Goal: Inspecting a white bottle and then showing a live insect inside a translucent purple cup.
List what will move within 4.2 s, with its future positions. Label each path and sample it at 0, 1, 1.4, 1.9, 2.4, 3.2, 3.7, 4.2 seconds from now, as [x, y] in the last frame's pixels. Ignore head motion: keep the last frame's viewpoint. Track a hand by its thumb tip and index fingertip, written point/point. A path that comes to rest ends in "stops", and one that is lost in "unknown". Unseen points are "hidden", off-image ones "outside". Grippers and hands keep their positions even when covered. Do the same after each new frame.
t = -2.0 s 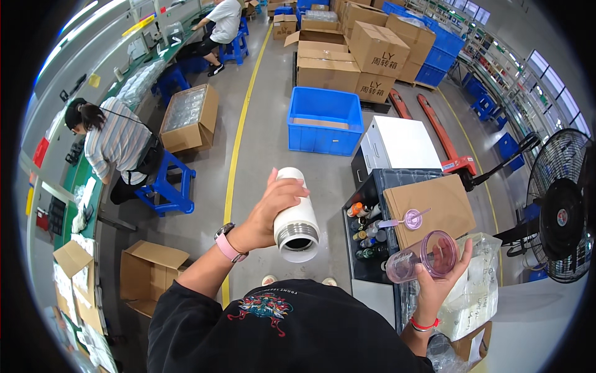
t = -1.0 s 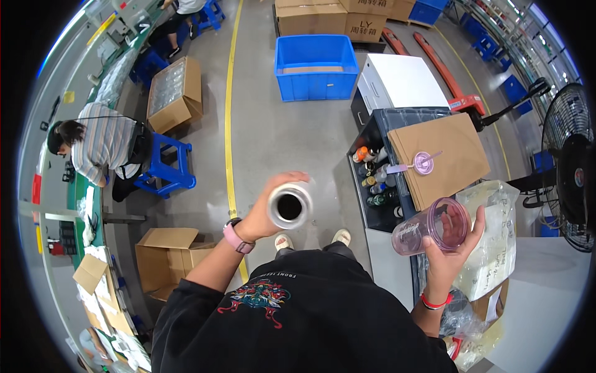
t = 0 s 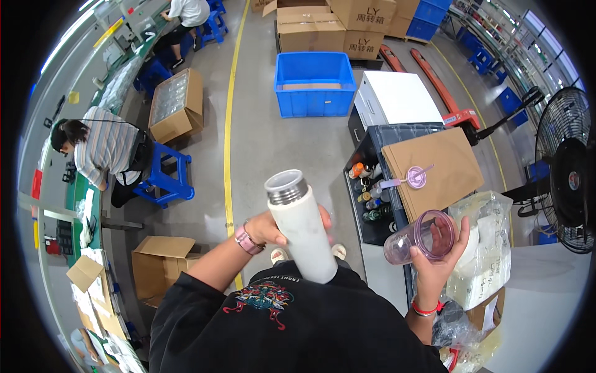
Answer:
white thermos bottle: [302, 228] [318, 241] [333, 229] [340, 220] [334, 212] [327, 218] [367, 209] [340, 163]
translucent purple cup: [422, 239] [426, 229] [427, 229] [430, 237] [424, 241] [371, 247] [362, 242] [375, 227]
left hand: [292, 250]/[317, 194] [319, 273]/[344, 232] [332, 257]/[360, 217] [341, 232]/[367, 201] [323, 222]/[347, 190] [325, 238]/[353, 194] [372, 251]/[400, 181] [355, 185]/[349, 110]
right hand: [413, 249]/[463, 217] [414, 236]/[466, 206] [418, 236]/[467, 207] [421, 243]/[471, 218] [417, 247]/[468, 220] [357, 267]/[388, 219] [346, 260]/[398, 192] [353, 250]/[418, 192]

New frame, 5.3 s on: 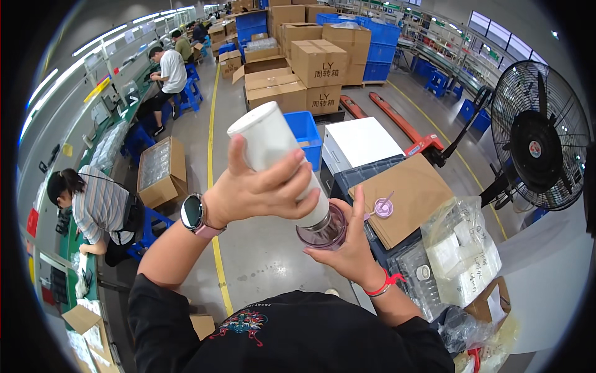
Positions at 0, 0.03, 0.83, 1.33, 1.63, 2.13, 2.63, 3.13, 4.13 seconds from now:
white thermos bottle: [282, 166] [284, 165] [290, 203] [280, 208] [282, 216] [299, 260] [312, 263] [312, 261] [315, 266]
translucent purple cup: [322, 230] [323, 230] [327, 234] [331, 240] [331, 245] [353, 258] [364, 260] [362, 261] [358, 248]
left hand: [293, 178]/[306, 189] [297, 179]/[309, 193] [303, 217]/[291, 175] [298, 221]/[277, 191] [299, 229]/[280, 196] [314, 275]/[305, 238] [315, 272]/[312, 245] [314, 270]/[314, 244] [317, 280]/[317, 253]
right hand: [308, 252]/[359, 186] [308, 252]/[358, 186] [311, 261]/[364, 192] [317, 267]/[365, 199] [319, 272]/[366, 205] [342, 279]/[393, 224] [353, 278]/[403, 230] [350, 279]/[400, 230] [348, 260]/[326, 236]

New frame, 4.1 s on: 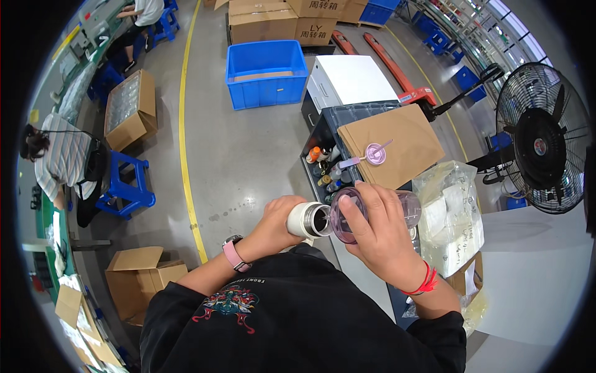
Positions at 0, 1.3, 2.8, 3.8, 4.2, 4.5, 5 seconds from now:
white thermos bottle: [304, 220] [303, 216] [322, 133] [265, 181] [284, 193] [301, 224] [336, 232]
translucent purple cup: [372, 214] [370, 207] [330, 204] [307, 235] [360, 272] [397, 303] [411, 300]
left hand: [305, 238]/[307, 205] [303, 238]/[306, 201] [309, 134]/[347, 128] [289, 202]/[277, 157] [296, 219]/[297, 175] [304, 242]/[307, 209] [339, 252]/[341, 220]
right hand: [354, 226]/[336, 197] [346, 224]/[331, 185] [310, 228]/[364, 155] [289, 263]/[345, 194] [336, 282]/[385, 257] [386, 302]/[416, 302] [403, 298]/[421, 305]

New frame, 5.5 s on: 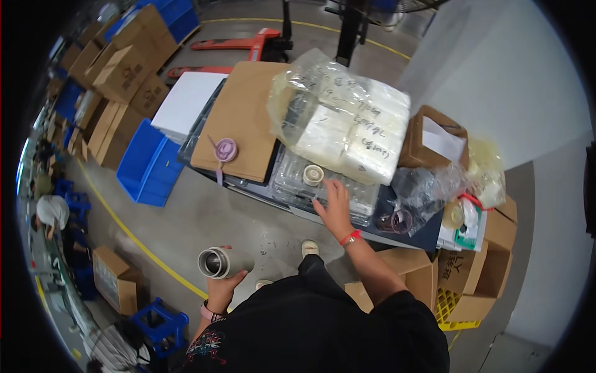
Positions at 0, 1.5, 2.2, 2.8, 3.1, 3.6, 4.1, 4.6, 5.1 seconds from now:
white thermos bottle: [224, 262] [207, 297] [206, 298] [209, 302] [212, 303] [202, 303] [232, 295] [262, 283] [265, 283]
white bottle cap: [313, 174] [208, 292] [211, 288] [233, 288] [213, 299] [216, 294] [234, 293] [266, 280] [268, 281]
left hand: [247, 274]/[229, 252] [232, 297]/[218, 273] [229, 298]/[218, 277] [233, 303]/[224, 282] [236, 307]/[228, 286] [232, 302]/[223, 284] [247, 297]/[239, 278] [266, 284]/[259, 266] [272, 288]/[263, 268]
right hand: [315, 201]/[326, 179] [231, 296]/[200, 285] [225, 291]/[207, 264] [252, 289]/[240, 264] [233, 309]/[219, 282] [226, 301]/[227, 276] [235, 298]/[235, 274] [261, 287]/[265, 257] [266, 290]/[265, 259]

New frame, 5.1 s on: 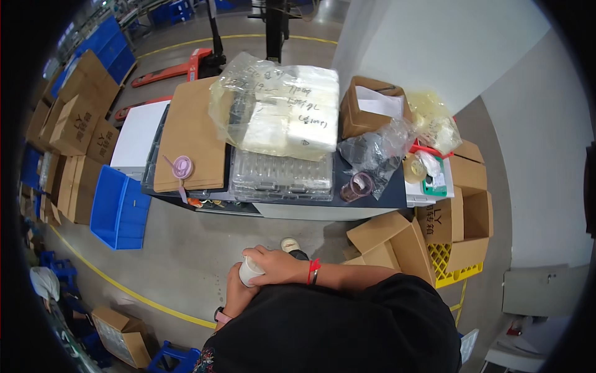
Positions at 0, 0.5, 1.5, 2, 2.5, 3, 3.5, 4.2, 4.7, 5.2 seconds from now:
white thermos bottle: [250, 273] [230, 268] [261, 197] [250, 200] [250, 200] hidden hidden hidden hidden hidden
translucent purple cup: [357, 186] [357, 186] [357, 186] [357, 186] [357, 186] [357, 186] [357, 186] [353, 198] [287, 241] [194, 288]
white bottle cap: [251, 269] [236, 260] [264, 190] [252, 195] [252, 195] hidden hidden hidden hidden hidden
purple lid with straw and tag: [183, 167] [183, 167] [183, 167] [183, 167] [185, 166] [225, 258] [323, 297] [375, 284] [362, 288] [306, 299]
left hand: [260, 282]/[246, 265] [253, 292]/[232, 282] [312, 324]/[298, 321] [302, 314]/[292, 311] [278, 327]/[275, 326] [221, 280]/[222, 276] [333, 234]/[327, 205] [356, 212]/[341, 188] [297, 244]/[266, 217] [234, 295]/[180, 265]
right hand: [254, 283]/[245, 254] [252, 271]/[241, 251] [266, 192]/[263, 186] [229, 241]/[225, 235] [189, 175]/[192, 146] [232, 274]/[224, 238] [323, 311]/[320, 278] [380, 301]/[366, 274] [371, 306]/[347, 274] [319, 293]/[284, 272]

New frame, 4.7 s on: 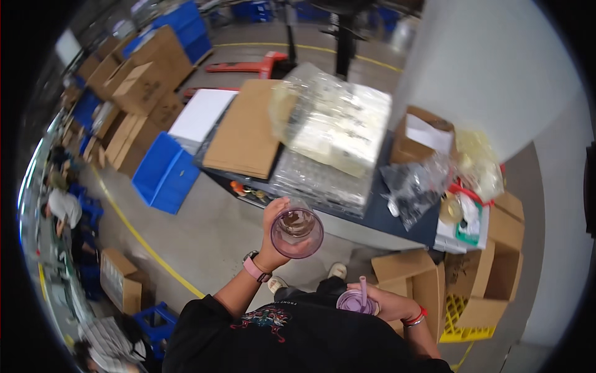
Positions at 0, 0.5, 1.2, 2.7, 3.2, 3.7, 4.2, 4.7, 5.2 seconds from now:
translucent purple cup: [297, 230] [202, 242] [159, 236] [133, 248] [115, 246] [116, 263] [80, 341] hidden hidden
purple lid with straw and tag: [358, 303] [321, 276] [348, 194] [358, 208] [359, 215] [358, 217] [350, 217] [356, 222] [366, 225]
left hand: [309, 241]/[286, 205] [234, 264]/[198, 224] [196, 261]/[160, 224] [171, 273]/[134, 221] [165, 281]/[121, 218] [169, 291]/[111, 225] [129, 316]/[46, 279] unknown
right hand: [361, 325]/[349, 286] [313, 292]/[290, 265] [361, 199]/[314, 187] [372, 218]/[318, 192] [374, 225]/[319, 197] [374, 227]/[317, 199] [372, 225]/[322, 202] stops

